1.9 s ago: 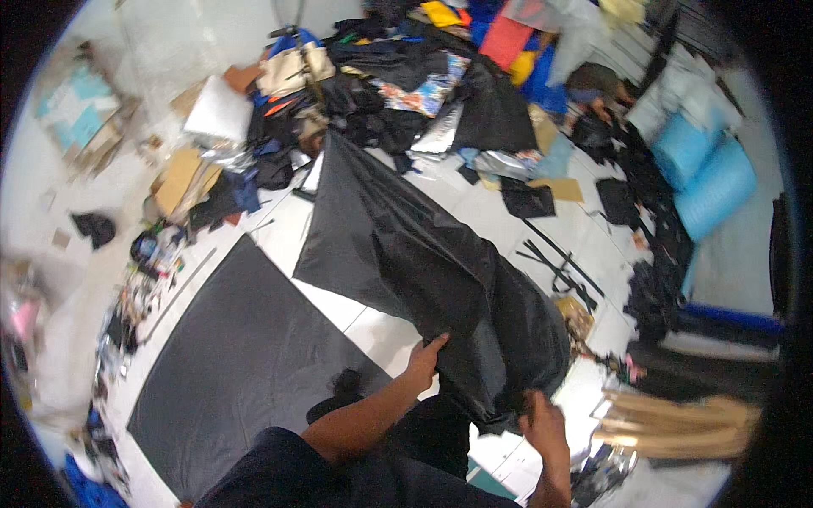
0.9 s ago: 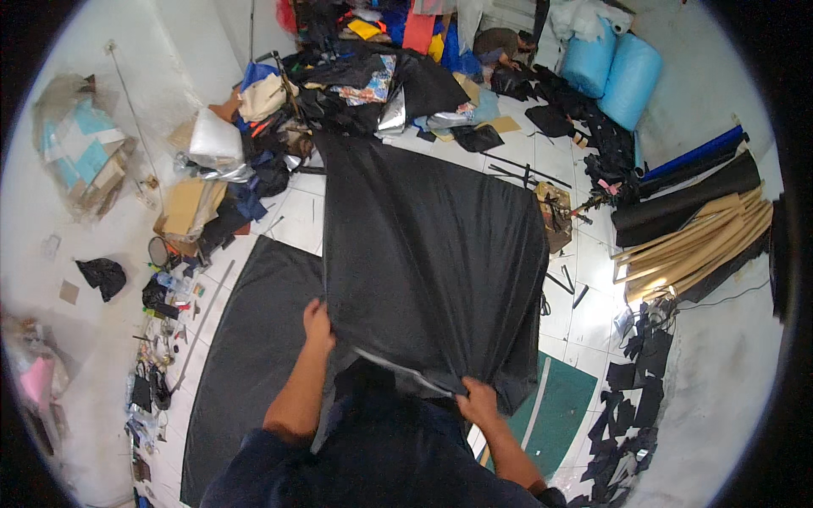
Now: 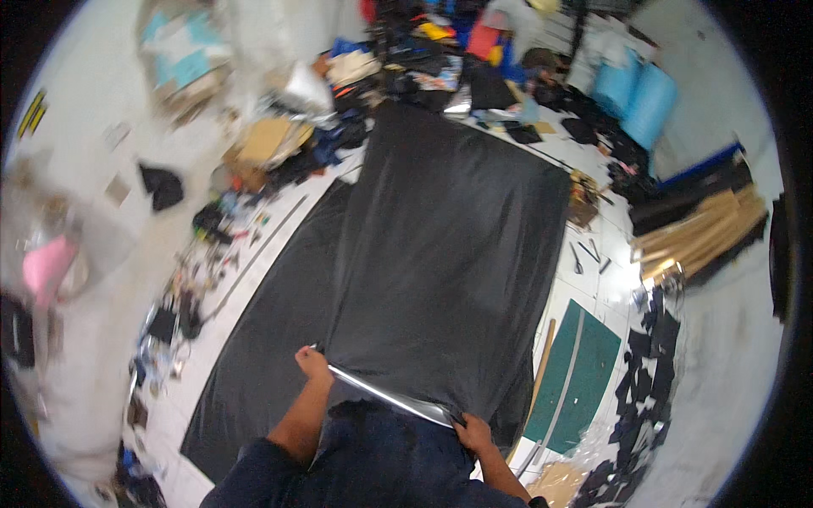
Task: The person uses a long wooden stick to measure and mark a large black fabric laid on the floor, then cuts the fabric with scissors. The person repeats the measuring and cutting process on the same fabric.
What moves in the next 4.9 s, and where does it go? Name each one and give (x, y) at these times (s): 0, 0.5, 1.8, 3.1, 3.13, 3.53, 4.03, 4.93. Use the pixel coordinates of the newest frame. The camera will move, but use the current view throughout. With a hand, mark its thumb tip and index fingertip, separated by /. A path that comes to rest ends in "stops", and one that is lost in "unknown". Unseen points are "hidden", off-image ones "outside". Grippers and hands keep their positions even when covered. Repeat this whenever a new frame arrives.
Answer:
large black fabric sheet: (445, 260) (366, 366) (257, 481) outside outside (293, 507) (303, 506) (293, 502)
left hand: (314, 346)/(315, 345) (300, 450)/(295, 438) (189, 499)/(192, 498) outside outside (229, 504)/(222, 493) (226, 480)/(232, 474) (202, 461)/(196, 452)
right hand: (456, 424)/(466, 419) (460, 479)/(474, 473) outside outside outside outside outside outside

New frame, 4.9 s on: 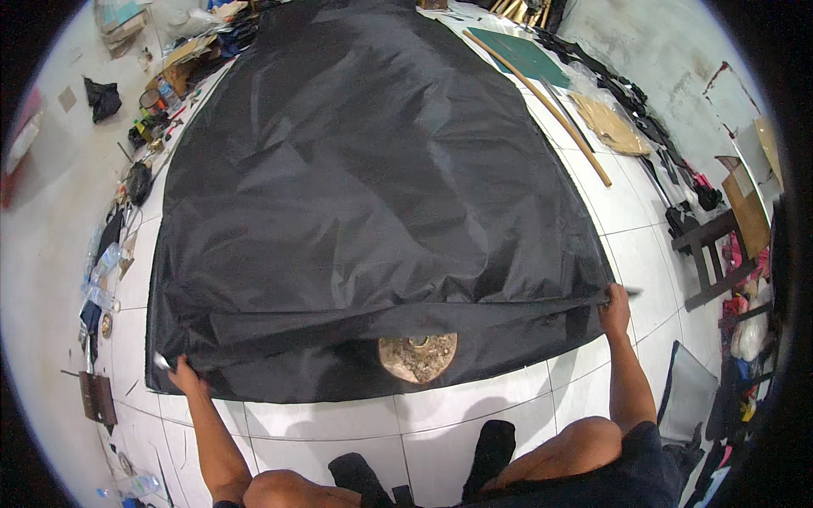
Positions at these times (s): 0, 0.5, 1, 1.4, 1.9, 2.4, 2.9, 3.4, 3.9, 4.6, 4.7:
large black fabric sheet: (368, 171) (377, 171) (375, 173) (382, 182) (396, 228) (415, 228) (437, 222) (443, 227) (449, 241) (442, 238) (425, 239)
red concrete-filled can weight: (417, 354) (417, 354) (417, 354) (424, 343) (426, 387) (459, 455) stops
left hand: (183, 353)/(173, 351) (221, 352)/(216, 350) (243, 352)/(234, 356) (278, 346)/(287, 355) (278, 355)/(283, 360) (271, 356)/(275, 360) (257, 364)/(259, 366) (246, 375)/(249, 376) (245, 371)/(242, 372) (338, 325)/(317, 294) (335, 322)/(314, 290)
right hand: (607, 301)/(609, 287) (610, 294)/(611, 276) (612, 296)/(612, 287) (450, 350)/(449, 317) (428, 416)/(430, 395) (452, 469)/(445, 445) (591, 299)/(603, 293) (606, 265)/(616, 270) (615, 302)/(624, 297) (509, 282)/(524, 255) unknown

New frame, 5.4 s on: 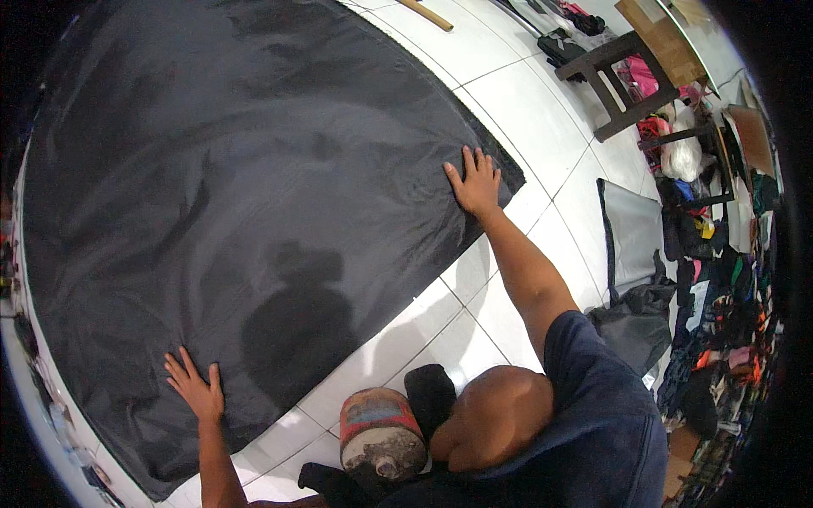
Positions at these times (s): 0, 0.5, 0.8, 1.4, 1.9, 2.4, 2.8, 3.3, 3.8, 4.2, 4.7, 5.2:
large black fabric sheet: (241, 190) (235, 195) (242, 213) (244, 265) (228, 266) (200, 276) (153, 300) (163, 300) (153, 324) (150, 323) (161, 305) (167, 296)
right hand: (446, 166)/(468, 147) (454, 164)/(475, 145) (452, 161)/(472, 140) (341, 291)/(327, 253) (344, 282)/(330, 244) (354, 274)/(339, 237) (361, 280)/(343, 233) (372, 278)/(352, 227) (364, 279)/(343, 229) (372, 275)/(352, 224) (367, 278)/(347, 226) (365, 284)/(344, 236)

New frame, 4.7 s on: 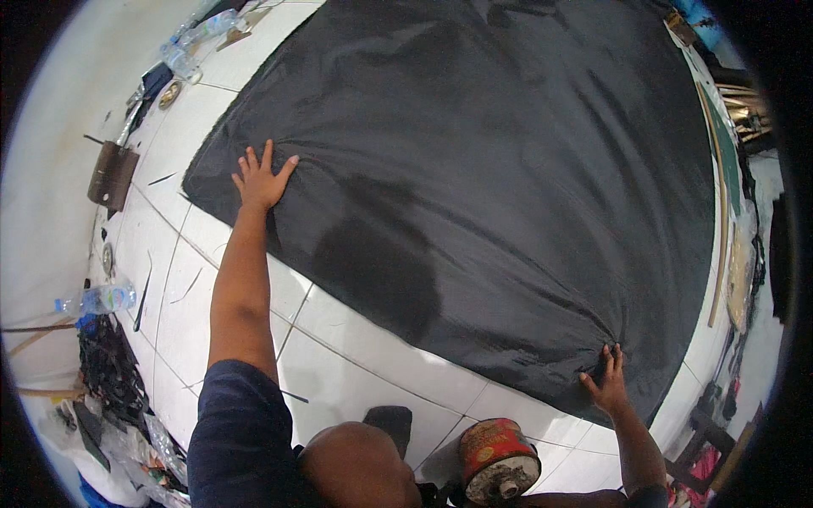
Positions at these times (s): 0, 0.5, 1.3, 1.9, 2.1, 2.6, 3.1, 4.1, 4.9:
large black fabric sheet: (470, 165) (486, 174) (599, 236) (548, 267) (543, 245) stops
red concrete-filled can weight: (498, 461) (498, 461) (498, 461) (498, 461) (495, 462) (488, 454) (490, 455) (568, 347) (584, 353)
left hand: (298, 159)/(265, 142) (333, 159)/(309, 128) (397, 267)/(410, 195) (407, 265)/(417, 191) (409, 268)/(418, 197) (414, 261)/(414, 215) (422, 258)/(422, 216) (431, 273)/(430, 227) (320, 197)/(296, 176)
right hand: (584, 379)/(610, 347) (581, 381)/(607, 350) (619, 359)/(640, 351) (641, 366)/(651, 359) (521, 481)/(526, 452) (499, 488)/(503, 470) (502, 489)/(510, 474) (586, 355)/(598, 346) (629, 365)/(627, 352)

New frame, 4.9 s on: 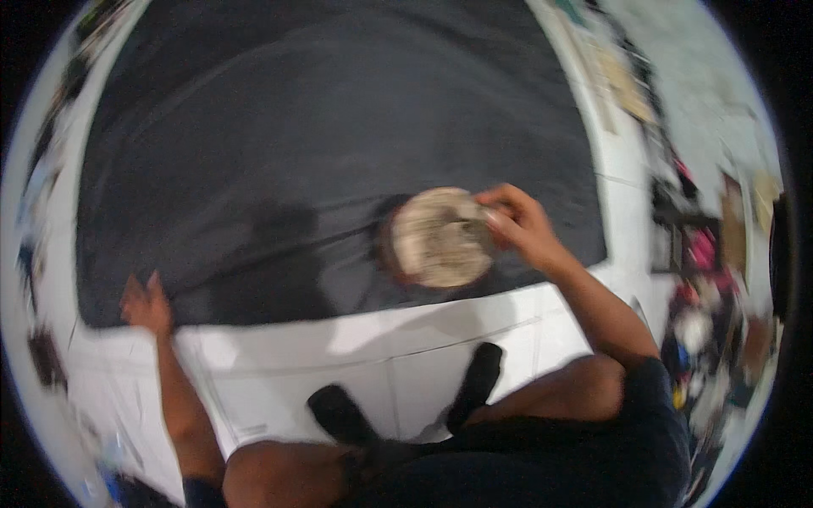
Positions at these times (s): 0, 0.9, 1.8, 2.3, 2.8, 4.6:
large black fabric sheet: (330, 140) (469, 116) (406, 120) (408, 129) (397, 143) (255, 75)
red concrete-filled can weight: (436, 239) (381, 251) (381, 251) (387, 249) (395, 246) (432, 234)
left hand: (154, 278)/(131, 276) (245, 276)/(221, 249) (242, 236)/(220, 214) (406, 263)/(391, 227) (409, 259)/(397, 230) (634, 268)/(607, 257)
right hand: (483, 219)/(479, 207) (556, 222)/(569, 215) (577, 227)/(580, 233) (578, 229)/(579, 234) (585, 228)/(592, 230) (716, 237)/(710, 240)

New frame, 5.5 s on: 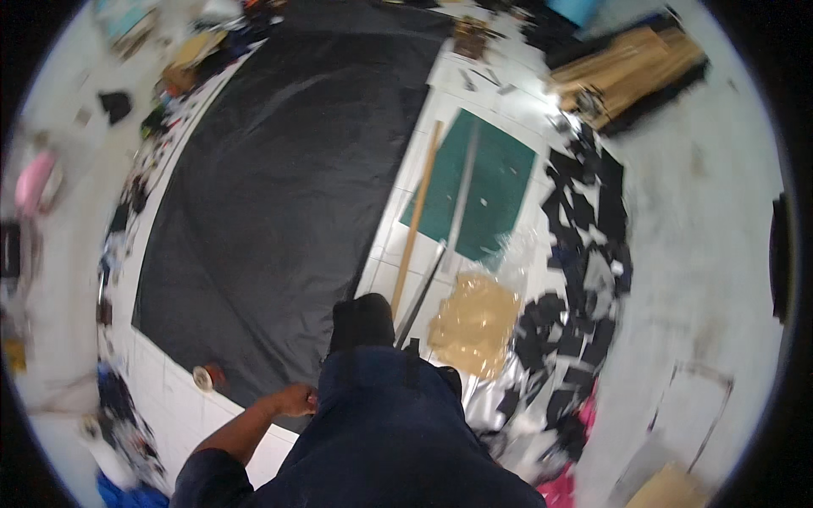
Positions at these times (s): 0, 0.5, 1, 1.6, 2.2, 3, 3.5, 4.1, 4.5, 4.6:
large black fabric sheet: (280, 203) (280, 203) (280, 203) (280, 203) (280, 203) (280, 203) (379, 106) (377, 115) (363, 124) (355, 122)
left hand: (312, 409)/(306, 406) (352, 288)/(348, 293) (452, 212)/(449, 220) (466, 103)/(457, 111) (484, 70)/(481, 77) (409, 158)/(403, 168) (391, 165)/(380, 178) (394, 168)/(384, 179) stops
right hand: (457, 413)/(459, 414) (503, 278)/(503, 283) (563, 200)/(560, 208) (566, 107)/(562, 111) (500, 50)/(501, 53) (430, 77)/(422, 76) (433, 80)/(431, 80) (435, 74)/(429, 73) (436, 76)/(426, 73) (435, 82)/(425, 80)

